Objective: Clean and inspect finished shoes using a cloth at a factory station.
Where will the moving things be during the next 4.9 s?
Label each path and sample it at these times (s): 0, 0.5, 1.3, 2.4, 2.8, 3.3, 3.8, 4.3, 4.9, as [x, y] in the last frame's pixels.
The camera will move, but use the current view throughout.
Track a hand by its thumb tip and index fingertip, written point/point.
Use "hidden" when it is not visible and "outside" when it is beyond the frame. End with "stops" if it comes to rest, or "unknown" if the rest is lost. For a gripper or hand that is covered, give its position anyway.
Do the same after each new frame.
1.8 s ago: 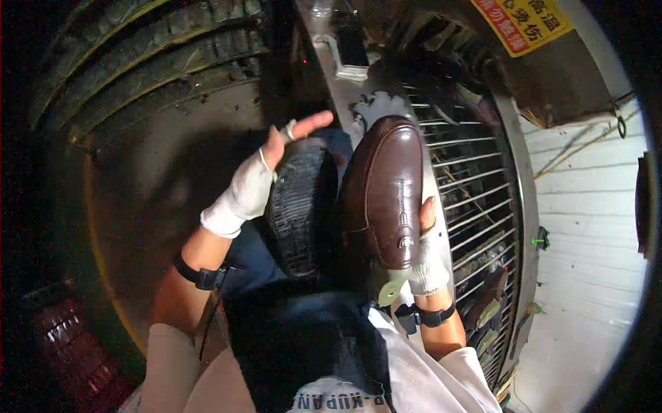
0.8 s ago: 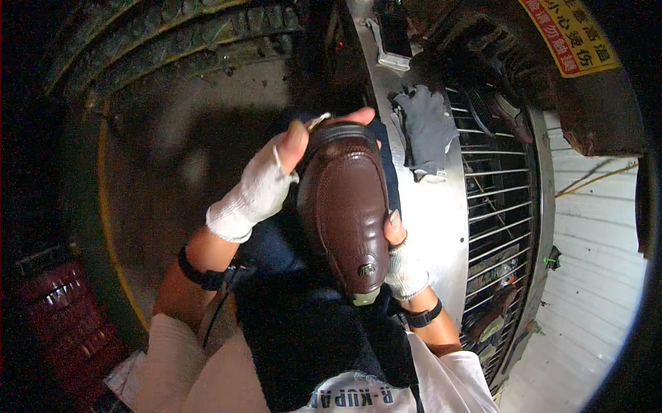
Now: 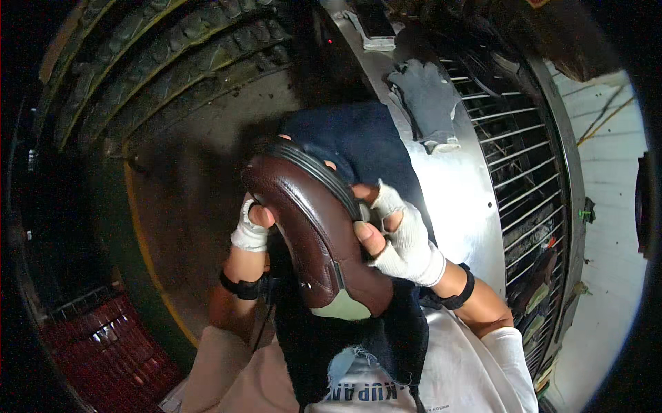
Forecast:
brown leather shoe on green last: [316, 235] [396, 233] [417, 205] [339, 187] [351, 177] [354, 169] [356, 176] [352, 183] [557, 247]
black rubber sole: [336, 188] [364, 186] [375, 195] [343, 187] [355, 218] [349, 158] [348, 147] [356, 190] hidden
left hand: [264, 226]/[291, 135] [405, 240]/[390, 145] [381, 230]/[349, 156] [337, 162]/[330, 117] [342, 267]/[354, 232] [347, 172]/[335, 142] [344, 152]/[334, 117] [360, 221]/[346, 127] [281, 204]/[285, 183]
right hand: [359, 230]/[354, 190] [388, 210]/[393, 127] [438, 206]/[436, 178] [366, 141]/[364, 132] [381, 259]/[383, 231] [357, 168]/[364, 145] [351, 159]/[362, 120] [411, 165]/[377, 137] [538, 250]/[545, 248]

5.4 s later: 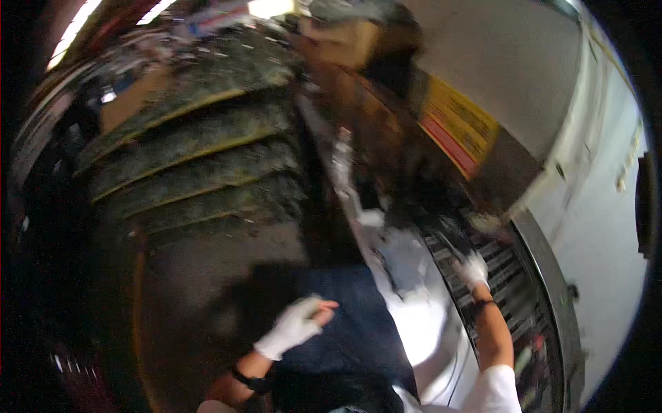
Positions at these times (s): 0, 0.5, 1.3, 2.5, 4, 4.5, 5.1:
brown leather shoe on green last: [488, 225] [488, 225] [462, 232] [356, 317] [326, 326] [306, 348] [353, 335]
black rubber sole: [451, 235] [423, 285] [337, 309] [332, 311] [294, 305] [314, 317] [331, 310]
left hand: [328, 317]/[332, 309] [398, 332]/[388, 293] [330, 325]/[327, 317] [335, 294]/[328, 274] [312, 342]/[311, 274] [274, 341]/[289, 287] [358, 340]/[352, 287]
right hand: [455, 268]/[460, 258] [445, 242]/[425, 243] [475, 222]/[467, 224] [378, 310]/[361, 310] [350, 318]/[331, 337] [334, 340]/[343, 329] [340, 332]/[336, 285]

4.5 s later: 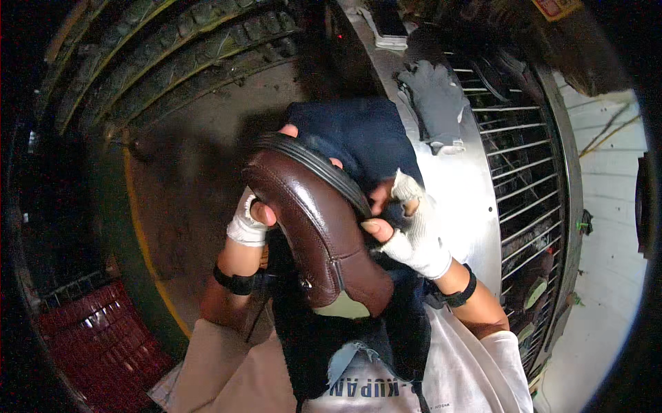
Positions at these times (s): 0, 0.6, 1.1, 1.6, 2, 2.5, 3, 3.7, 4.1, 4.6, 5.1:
brown leather shoe on green last: [316, 232] [405, 223] [383, 150] [418, 195] [436, 172] [353, 185] [355, 138] [352, 117] [356, 167] [330, 221] [336, 238]
black rubber sole: [331, 176] [368, 168] [328, 117] [376, 184] [417, 139] [353, 181] [366, 180] [353, 154] [362, 212] [363, 209] [345, 154]
left hand: [263, 223]/[294, 127] [413, 235]/[406, 129] [391, 141]/[313, 75] [380, 227]/[362, 161] [403, 209]/[379, 123] [337, 148]/[322, 105] [349, 202]/[352, 161] [346, 144]/[332, 109] [357, 239]/[352, 132] [264, 142]/[337, 147] [312, 228]/[269, 170]
right hand: [361, 218]/[376, 199] [385, 217]/[385, 117] [370, 237]/[420, 146] [438, 199]/[431, 179] [459, 210]/[435, 184] [376, 134]/[381, 114] [379, 198]/[387, 170] [357, 142]/[361, 108] [420, 175]/[396, 171] [371, 249]/[363, 214] [334, 243]/[356, 138]

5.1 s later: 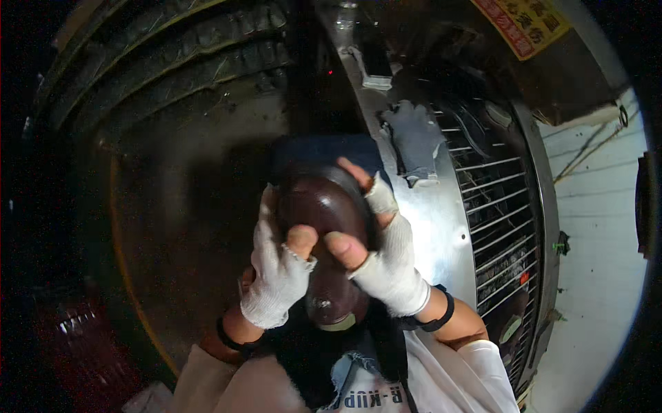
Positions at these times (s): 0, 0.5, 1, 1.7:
brown leather shoe on green last: [326, 243] [332, 237] [350, 233] [372, 174]
black rubber sole: [336, 176] [290, 206] [322, 264] [344, 156]
left hand: [307, 233]/[269, 187] [330, 214]/[333, 144] [332, 180]/[329, 141] [331, 200]/[326, 177]
right hand: [326, 243]/[345, 164] [364, 227]/[328, 197] [382, 247]/[355, 226] [387, 185]/[376, 176]

